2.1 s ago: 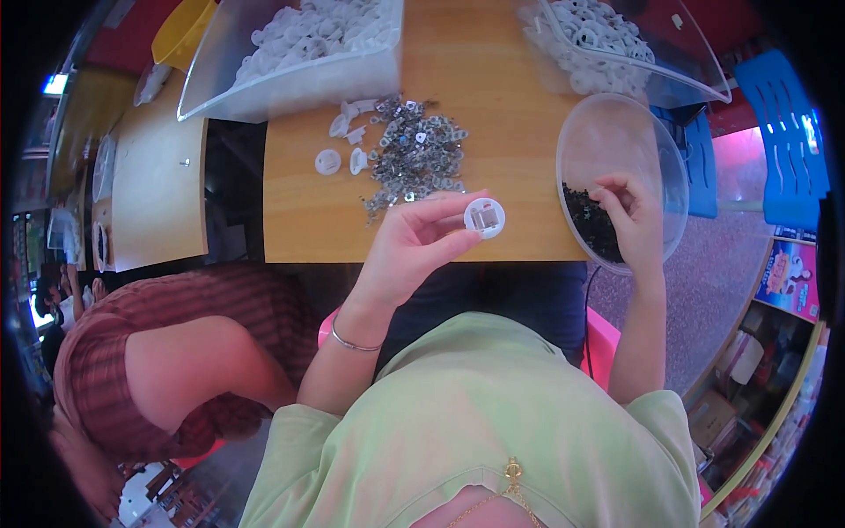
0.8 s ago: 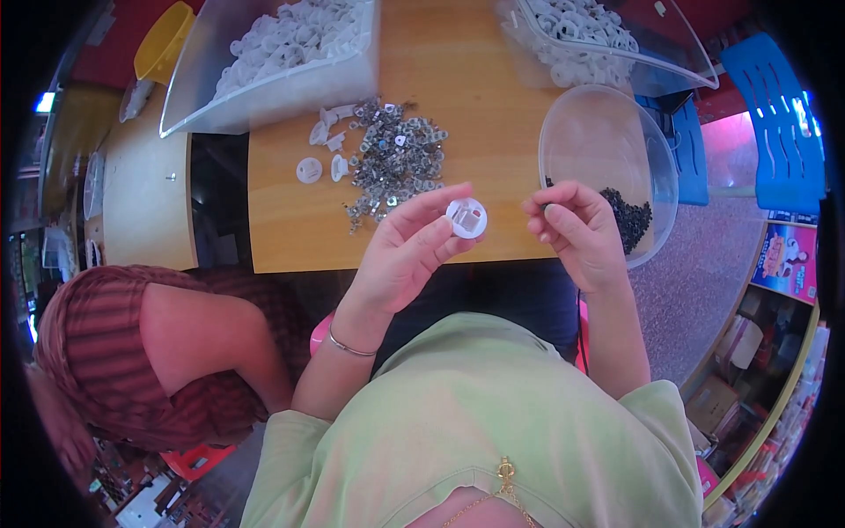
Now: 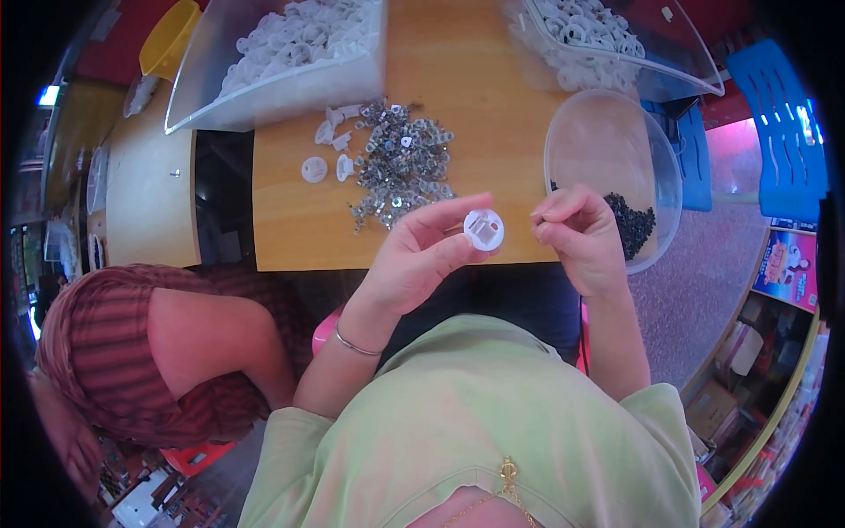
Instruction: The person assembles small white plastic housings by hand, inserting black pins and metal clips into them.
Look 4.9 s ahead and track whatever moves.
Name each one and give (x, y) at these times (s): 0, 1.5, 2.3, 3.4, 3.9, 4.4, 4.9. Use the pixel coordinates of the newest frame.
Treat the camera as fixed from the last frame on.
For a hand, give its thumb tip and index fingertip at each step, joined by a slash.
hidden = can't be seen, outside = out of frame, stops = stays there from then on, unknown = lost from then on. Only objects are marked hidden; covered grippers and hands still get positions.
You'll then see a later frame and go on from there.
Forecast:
round white plastic housing: (483, 230) (486, 241) (485, 238) (480, 210) (481, 214) (479, 215) (475, 219)
small black pin: (540, 220) (487, 233) (484, 227) (482, 219) hidden hidden hidden
left hand: (469, 237)/(488, 194) (473, 231)/(490, 217) (476, 232)/(491, 214) (471, 229)/(470, 217) (475, 231)/(470, 224) (475, 233)/(466, 210) (473, 234)/(464, 214)
right hand: (544, 228)/(559, 214) (503, 234)/(509, 210) (501, 229)/(511, 222) (489, 221)/(503, 202) (491, 218)/(504, 207) (490, 227)/(504, 213) (488, 231)/(498, 224)

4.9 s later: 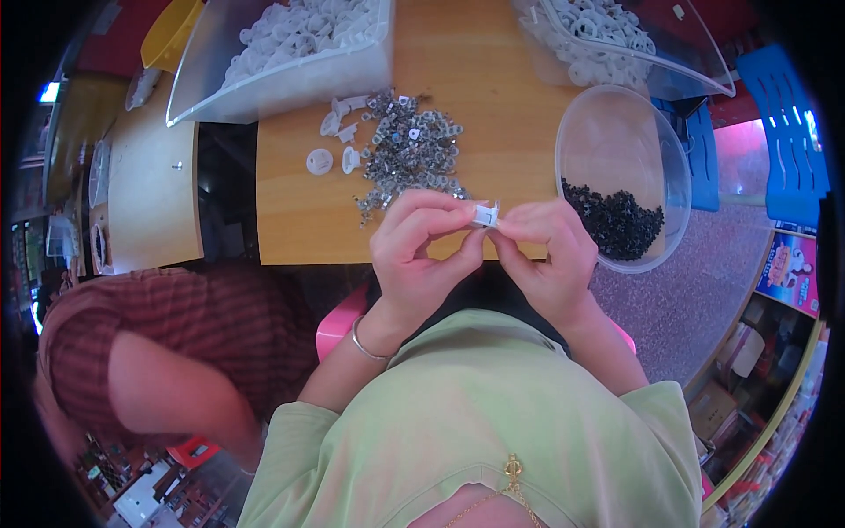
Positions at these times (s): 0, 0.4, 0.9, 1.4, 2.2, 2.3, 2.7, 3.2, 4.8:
round white plastic housing: (486, 215) (483, 217) (488, 229) (488, 235) (480, 235) (477, 228) (570, 98) hidden hidden
left hand: (483, 230)/(475, 210) (479, 229)/(469, 211) (484, 239)/(476, 230) (481, 250)/(477, 244) (472, 247)/(467, 238) (469, 240)/(462, 227) (434, 267)/(433, 260) (447, 287)/(429, 253) (438, 341)/(407, 325)
right hand: (499, 228)/(510, 221) (496, 231)/(506, 226) (502, 235)/(518, 232) (504, 240)/(518, 235) (497, 245)/(510, 242) (494, 238)/(506, 232) (608, 110)/(619, 94) (507, 274)/(497, 265) (420, 296)/(415, 294)

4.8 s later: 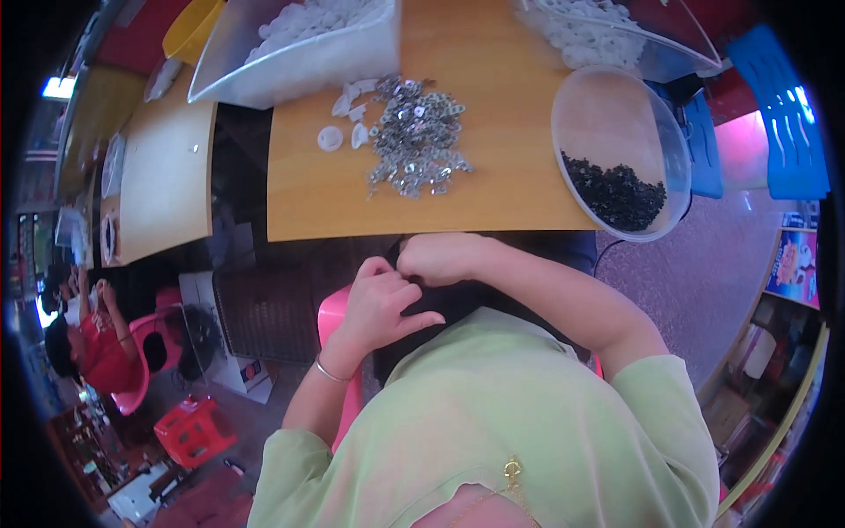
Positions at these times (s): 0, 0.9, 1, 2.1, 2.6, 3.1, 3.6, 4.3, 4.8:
round white plastic housing: (330, 139) (330, 139) (330, 139) (330, 139) (330, 139) (330, 139) (330, 139) (330, 143) (361, 127)
left hand: (445, 317)/(413, 301) outside outside (473, 411)/(475, 397) (372, 216)/(380, 205) (323, 149)/(323, 138) (326, 140)/(319, 131) (331, 146)/(327, 147) (362, 128)/(357, 129)
right hand: (427, 276)/(422, 276) (416, 257)/(402, 250) (415, 257)/(401, 249) (418, 252)/(407, 246) (416, 261)/(405, 254) (420, 251)/(411, 246) (443, 261)/(441, 247) (461, 205)/(469, 182) (474, 263)/(465, 236)

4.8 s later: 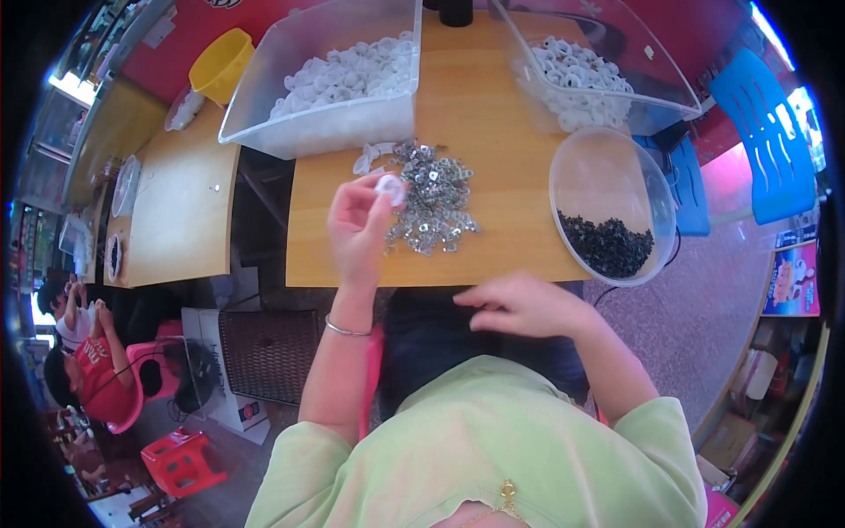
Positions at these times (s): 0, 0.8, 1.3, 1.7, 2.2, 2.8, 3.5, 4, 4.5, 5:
round white plastic housing: (391, 190) (455, 196) (461, 186) (467, 187) (470, 191) (474, 191) (461, 184) (456, 180) (460, 187) (474, 201)
small metal clip: hidden (486, 218) (487, 223) (487, 228) (495, 224) (496, 225) (500, 218) (500, 220) (495, 222) (529, 212)
left hand: (386, 190)/(382, 190) (449, 213)/(454, 181) (450, 193)/(457, 168) (454, 198)/(459, 171) (458, 206)/(457, 177) (464, 209)/(461, 180) (451, 201)/(452, 175) (439, 193)/(448, 170) (447, 197)/(453, 173) (452, 200)/(467, 185)
right hand: (482, 312)/(474, 289) (499, 229)/(493, 213) (502, 227)/(500, 209) (495, 233)/(495, 216) (500, 231)/(503, 216) (500, 227)/(501, 216) (505, 223)/(500, 207) (502, 224)/(500, 208) (505, 225)/(499, 213) (536, 214)/(533, 200)

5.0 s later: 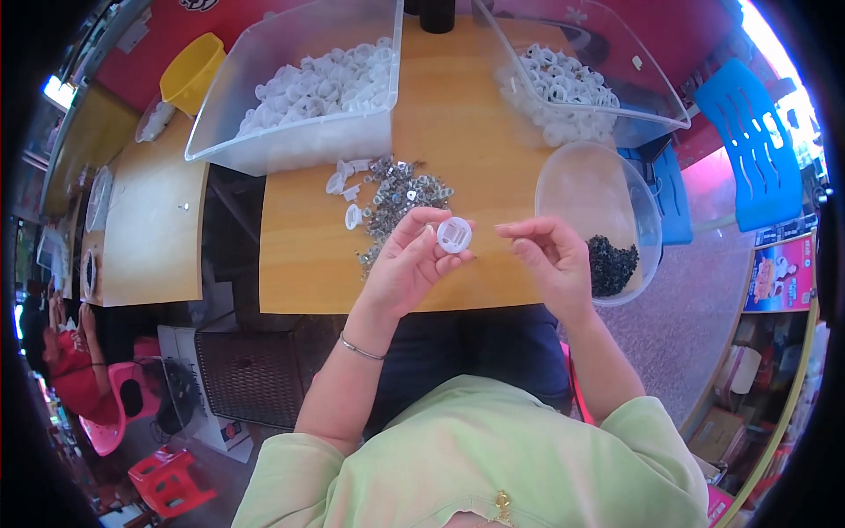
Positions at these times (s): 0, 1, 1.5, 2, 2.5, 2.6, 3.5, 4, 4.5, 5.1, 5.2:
round white plastic housing: (454, 235) (464, 247) (468, 250) (483, 256) (488, 259) (486, 262) (481, 271) (482, 271) (480, 271) (487, 268) (487, 269)
small metal clip: (511, 238) (514, 246) (503, 253) hidden hidden hidden hidden hidden hidden hidden hidden
left hand: (429, 226)/(445, 209) (442, 240)/(465, 219) (449, 246)/(468, 224) (471, 256)/(480, 233) (483, 260)/(480, 250) (484, 262)/(479, 251) (486, 275)/(480, 256) (490, 273)/(476, 260) (485, 273)/(472, 261) (488, 279)/(482, 253) (488, 280)/(484, 252)
right hand: (518, 239)/(516, 225) (521, 254)/(517, 239) (516, 258)/(514, 248) (507, 259)/(498, 241) (504, 259)/(498, 249) (505, 260)/(498, 250) (498, 264)/(492, 259) (499, 264)/(493, 259) (497, 265)/(490, 260) (505, 259)/(496, 258) (506, 259)/(495, 258)

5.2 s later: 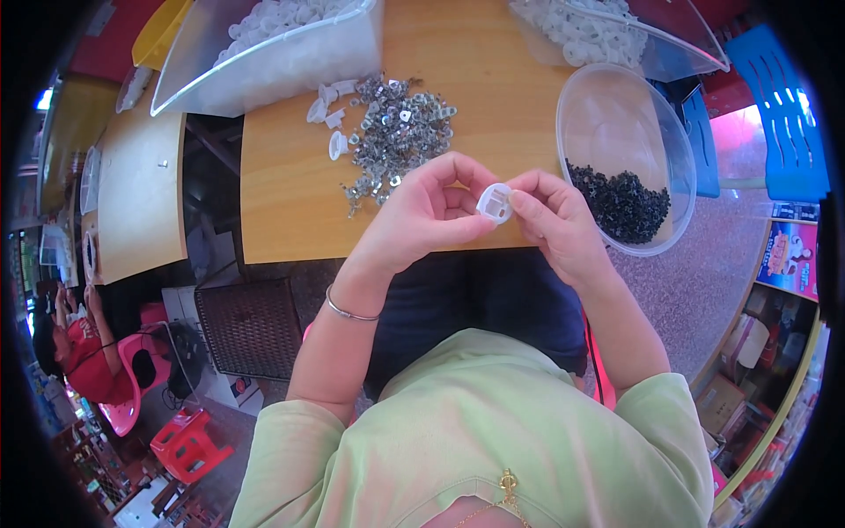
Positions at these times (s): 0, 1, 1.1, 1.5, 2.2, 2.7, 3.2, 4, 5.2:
round white plastic housing: (496, 203) (454, 155) (457, 158) (463, 164) (463, 166) (480, 183) (500, 207) (498, 202) (506, 210)
small metal clip: hidden (494, 213) (496, 214) (492, 223) (486, 241) (529, 230) (512, 212) (512, 209) hidden
left hand: (498, 218)/(493, 182) (438, 157)/(450, 139) (437, 158)/(453, 141) (446, 172)/(457, 142) (436, 158)/(447, 144) (480, 199)/(475, 159) (495, 231)/(494, 180) (497, 227)/(492, 175) (501, 224)/(509, 198)
right hand: (520, 192)/(507, 191) (503, 210)/(479, 193) (501, 215)/(476, 198) (499, 234)/(487, 235) (500, 247)/(485, 227) (528, 240)/(534, 224) (518, 217)/(524, 210) (517, 212)/(522, 197) (512, 206)/(528, 170)

